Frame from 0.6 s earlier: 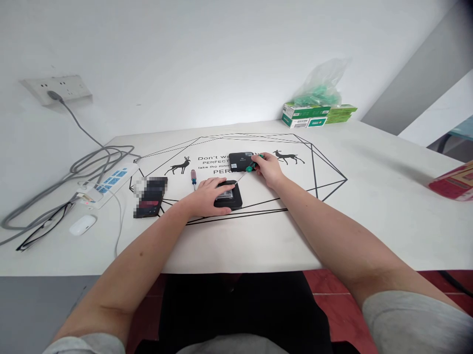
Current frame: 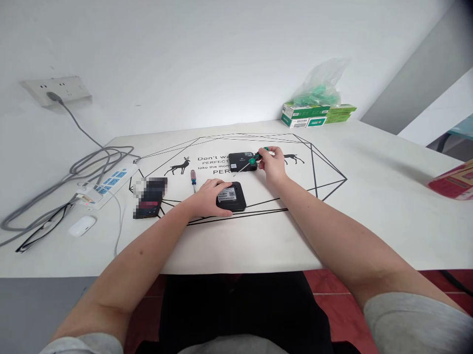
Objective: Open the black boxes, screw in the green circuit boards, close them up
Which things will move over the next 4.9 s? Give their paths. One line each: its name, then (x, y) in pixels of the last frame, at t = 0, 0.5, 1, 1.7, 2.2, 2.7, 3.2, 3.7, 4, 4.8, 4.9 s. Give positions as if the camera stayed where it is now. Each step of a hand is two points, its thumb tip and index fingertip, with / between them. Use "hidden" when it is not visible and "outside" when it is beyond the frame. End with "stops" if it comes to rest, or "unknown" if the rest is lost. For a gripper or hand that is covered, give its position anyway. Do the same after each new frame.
green and black screwdriver: (253, 160) (252, 163) (243, 166) (246, 168) (244, 168) (244, 168) (244, 168) (244, 168) (243, 167) (231, 181) (230, 181)
right hand: (257, 148)/(268, 151) (254, 149)/(261, 145) (237, 163)/(239, 149) (240, 158)/(247, 150) (254, 152)/(242, 145) (241, 155)/(250, 153) (245, 160)/(237, 154) (238, 160)/(238, 147) (237, 162)/(238, 149) (225, 176)/(225, 161) (224, 177)/(223, 163)

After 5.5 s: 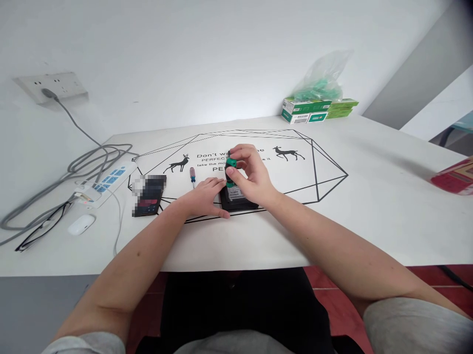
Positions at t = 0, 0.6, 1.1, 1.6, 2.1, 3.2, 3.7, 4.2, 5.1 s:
black plastic box with label: (238, 196) (238, 196) (239, 195) (239, 195) (239, 196) (239, 196) (239, 196) (239, 195) (247, 201)
right hand: (229, 169)/(230, 160) (236, 172)/(221, 163) (228, 172)/(234, 165) (232, 172)/(222, 165) (229, 170)/(225, 165) (225, 176)/(227, 165) (223, 178)/(227, 166) (226, 170)/(232, 157) (241, 157)/(233, 154)

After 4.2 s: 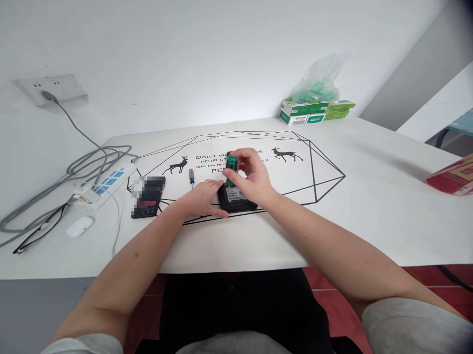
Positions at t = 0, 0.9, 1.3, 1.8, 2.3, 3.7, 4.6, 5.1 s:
black plastic box with label: (237, 197) (245, 202) stops
left hand: (229, 215)/(228, 184) (235, 223)/(234, 192) stops
right hand: (224, 171)/(230, 158) (239, 159)/(231, 156) (232, 161)/(237, 156) (228, 166)/(231, 156) (227, 166)/(231, 155) (233, 161)/(231, 153) (233, 162)/(226, 156) (228, 164)/(235, 154)

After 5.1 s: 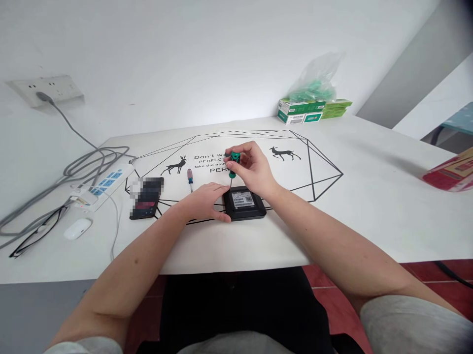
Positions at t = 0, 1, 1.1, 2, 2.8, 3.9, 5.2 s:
black plastic box with label: (244, 203) (244, 202) (243, 202) (245, 202) hidden (214, 175) (213, 162)
green and black screwdriver: (233, 172) (231, 173) (231, 173) (243, 161) hidden (259, 179) (259, 179)
right hand: (226, 164)/(233, 154) (223, 166)/(229, 156) (227, 163)/(229, 154) (243, 149)/(247, 138) (233, 167)/(233, 169) (222, 186)/(220, 175) (224, 181)/(226, 168)

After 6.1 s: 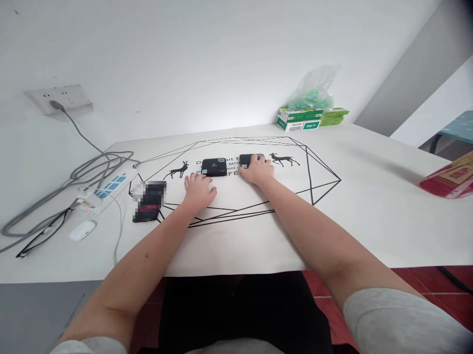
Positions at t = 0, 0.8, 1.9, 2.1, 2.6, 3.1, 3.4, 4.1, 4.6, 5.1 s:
black plastic box with label: (251, 162) (215, 171) (233, 199) stops
green and black screwdriver: (259, 184) (259, 184) (239, 165) (237, 167) stops
left hand: (213, 187)/(213, 183) (224, 192)/(198, 156) (233, 218)/(231, 186) (234, 217)/(232, 186) (233, 209)/(229, 186) (222, 201)/(222, 183) (221, 198)/(222, 184) (220, 197)/(220, 186) stops
right hand: (239, 167)/(252, 160) (225, 165)/(212, 171) (234, 159)/(233, 144) (232, 164)/(230, 151) (236, 162)/(232, 157) (244, 160)/(231, 162) (230, 164)/(239, 158) (238, 161)/(238, 159) (241, 162)/(230, 155) (227, 168)/(233, 157)

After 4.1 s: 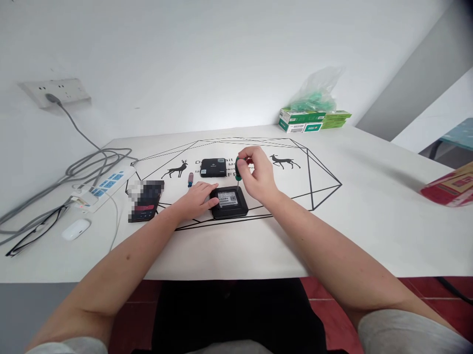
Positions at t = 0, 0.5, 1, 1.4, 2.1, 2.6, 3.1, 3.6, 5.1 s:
green and black screwdriver: (239, 174) (238, 173) (238, 172) (239, 172) (238, 170) (238, 169) (240, 170) (239, 168) (229, 173)
left hand: (219, 198)/(219, 186) (217, 196)/(218, 185) (217, 196)/(217, 185) (217, 196)/(218, 185) (217, 197)/(218, 185) (217, 197)/(217, 186) (217, 196)/(218, 186) (216, 196)/(218, 186) (220, 221)/(219, 191)
right hand: (238, 162)/(238, 160) (241, 163)/(230, 156) (227, 169)/(233, 158) (240, 164)/(231, 154) (232, 167)/(233, 154) (235, 166)/(235, 152) (232, 166)/(233, 152) (236, 166)/(237, 148) (230, 165)/(233, 154)

